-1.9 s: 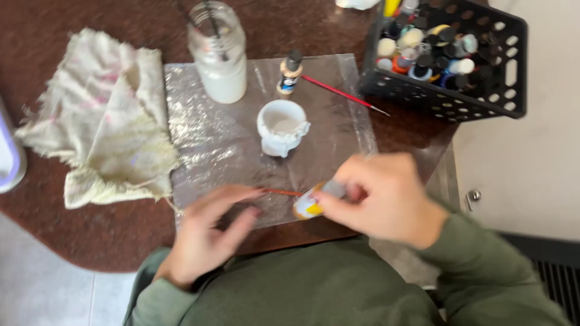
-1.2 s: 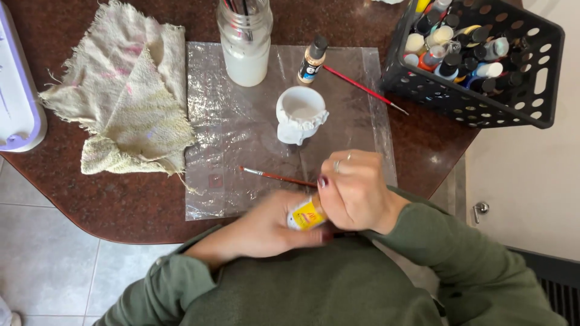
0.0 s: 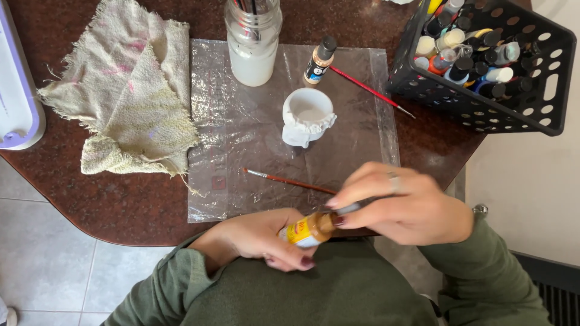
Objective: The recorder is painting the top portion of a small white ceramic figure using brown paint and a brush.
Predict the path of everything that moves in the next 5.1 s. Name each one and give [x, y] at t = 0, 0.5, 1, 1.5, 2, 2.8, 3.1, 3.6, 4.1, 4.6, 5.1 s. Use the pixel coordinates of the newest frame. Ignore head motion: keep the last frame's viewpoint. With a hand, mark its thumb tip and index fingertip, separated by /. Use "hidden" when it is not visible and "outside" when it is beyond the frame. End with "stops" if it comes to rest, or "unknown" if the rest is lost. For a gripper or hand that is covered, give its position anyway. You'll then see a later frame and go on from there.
brown paint bottle with yellow label: [308, 231] [272, 188] [264, 185] [219, 122] [218, 115] stops
small grey bottle cap: [346, 211] [346, 165] [335, 169] [319, 166] stops
orange-handled paintbrush: [301, 185] [301, 185] [301, 185] [294, 184] [350, 170] [339, 194] [327, 191] [334, 178] [331, 178] [327, 192] [332, 197]
left hand: [308, 267]/[292, 262] [282, 207]/[285, 178] [274, 196]/[278, 158] [228, 136]/[222, 108] [165, 170]/[139, 153] [172, 182]/[108, 161] [179, 184]/[104, 161] [180, 185]/[105, 161] [162, 185]/[105, 157] [222, 202]/[218, 180] [284, 185]/[285, 174]
right hand: [353, 226]/[350, 221] [348, 177]/[344, 156] [338, 179]/[338, 161] [330, 197]/[334, 188] [374, 189]/[381, 186] [363, 194]/[371, 190] [359, 193]/[364, 190] [369, 183]/[370, 179] [365, 192]/[368, 187] [367, 196]/[362, 194] [367, 206]/[364, 203]

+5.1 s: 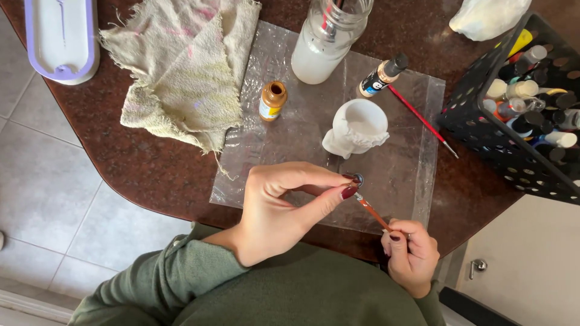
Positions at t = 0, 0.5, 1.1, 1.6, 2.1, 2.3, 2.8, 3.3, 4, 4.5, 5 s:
orange-handled paintbrush: [376, 216] [374, 210] [401, 204] [454, 203] outside outside outside outside outside outside outside
frayed paint-stained cloth: [186, 72] [186, 72] [186, 72] [189, 61] [197, 71] [191, 73] [191, 71] [196, 67] stops
left hand: [342, 192]/[346, 182] [328, 175]/[338, 171] [219, 140]/[205, 104] [145, 122]/[151, 115] [162, 128]/[157, 122] [146, 139]/[151, 124] [157, 129]/[139, 116] [157, 131]/[152, 127] [154, 132]/[150, 128] [153, 132]/[151, 126] [153, 134]/[144, 131]
right hand: [394, 230]/[391, 227] [403, 229]/[402, 226] [421, 231]/[418, 225] [476, 232]/[475, 238] outside outside outside outside outside outside outside

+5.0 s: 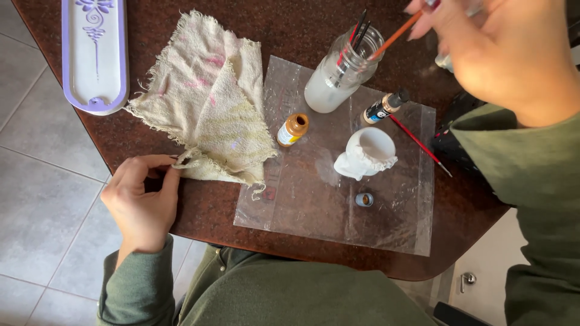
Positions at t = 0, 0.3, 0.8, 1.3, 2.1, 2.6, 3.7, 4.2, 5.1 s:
orange-handled paintbrush: [397, 34] [423, 18] [442, 48] [264, 191] [253, 114] [258, 118] [312, 143] [279, 206] [422, 227]
frayed paint-stained cloth: [208, 102] [209, 108] [196, 102] [207, 120] [211, 129] [218, 133] [215, 144] [217, 146] [243, 120]
left hand: [172, 165]/[166, 162] [176, 166]/[174, 161] [167, 198]/[169, 181] [206, 156]/[195, 141] [235, 156]/[240, 138] [239, 162]/[245, 148] [217, 163]/[232, 145] [222, 165]/[236, 149] [215, 115]/[222, 90]
right hand: outside/[425, 17] outside/[501, 15] [496, 86]/[488, 104] [291, 211]/[277, 201] [257, 101]/[255, 109] [267, 93]/[262, 103] [316, 137]/[315, 130] [299, 216]/[295, 207] unknown

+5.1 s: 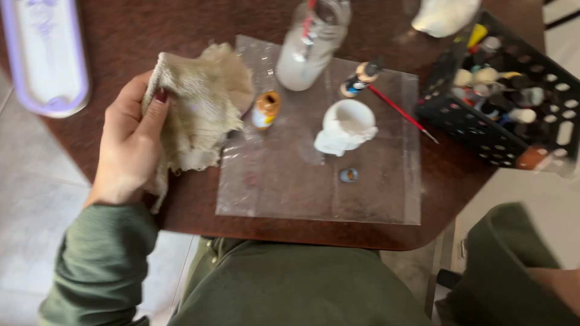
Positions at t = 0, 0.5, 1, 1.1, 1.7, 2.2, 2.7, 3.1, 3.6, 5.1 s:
brown paint bottle with yellow label: [266, 110] [266, 110] [263, 111] [261, 98] [254, 89] stops
orange-handled paintbrush: [399, 200] [460, 203] [438, 193] [436, 192] [439, 193] [440, 194] [437, 188] [436, 188] [440, 185] [399, 199]
frayed paint-stained cloth: [198, 107] [217, 88] [213, 93] [213, 93] [213, 93] [213, 93] [189, 92] [183, 96] stops
small white ceramic figure: [345, 128] [345, 128] [345, 128] [345, 128] [345, 128] [345, 128] [345, 128] [345, 128] [341, 130] [296, 190]
left hand: [171, 105]/[177, 79] [206, 99]/[194, 60] [265, 123]/[261, 99] [266, 110]/[260, 86] [327, 166]/[307, 121] [301, 188]/[303, 134] [146, 147]/[131, 129] [137, 143]/[139, 143] [354, 159]/[321, 107] [302, 208]/[299, 172]

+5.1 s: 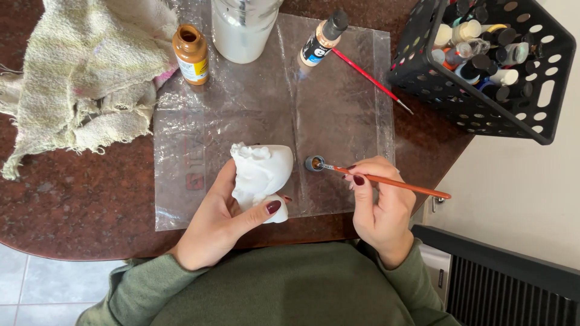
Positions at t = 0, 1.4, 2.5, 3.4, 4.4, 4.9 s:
orange-handled paintbrush: [382, 180] [427, 174] [345, 259] [352, 256] [376, 254] [376, 250]
small white ceramic figure: [262, 179] [264, 176] [269, 189] [270, 188] [269, 192] [266, 192]
left hand: [270, 205]/[263, 157] [268, 207]/[262, 155] [273, 232]/[263, 153] [274, 232]/[264, 153] [271, 237]/[267, 155] [270, 237]/[267, 156]
right hand: [357, 172]/[356, 169] [413, 164]/[421, 163] [333, 243]/[336, 234] [337, 238]/[339, 230] [353, 238]/[353, 225] [353, 234]/[351, 224]

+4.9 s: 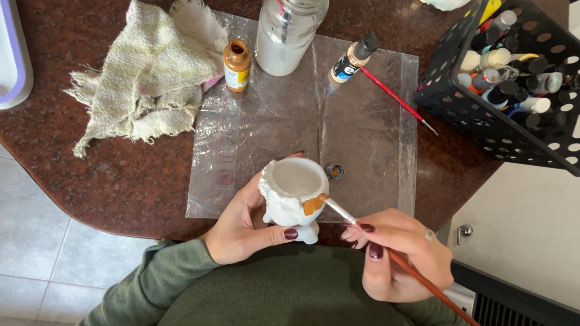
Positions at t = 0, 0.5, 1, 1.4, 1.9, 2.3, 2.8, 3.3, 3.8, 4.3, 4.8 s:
orange-handled paintbrush: [397, 259] [380, 269] [376, 264] [383, 260] [392, 259] [401, 260] [407, 268] [401, 269] [396, 269] [377, 270] [369, 278]
left hand: [295, 235]/[299, 161] [297, 239]/[298, 161] [298, 240]/[299, 162] [295, 239]/[297, 161] [292, 248]/[299, 165] [292, 250]/[300, 165] [292, 248]/[299, 165] [292, 244]/[299, 163] [296, 244]/[299, 163] stops
right hand: [375, 241]/[374, 231] [364, 249]/[368, 240] [362, 244]/[365, 236] [370, 240]/[371, 233] [378, 243]/[379, 232] [386, 243]/[385, 229] [390, 252]/[385, 240] [385, 252]/[381, 241] [379, 256]/[379, 243] [364, 256]/[365, 248] [355, 261]/[358, 254]

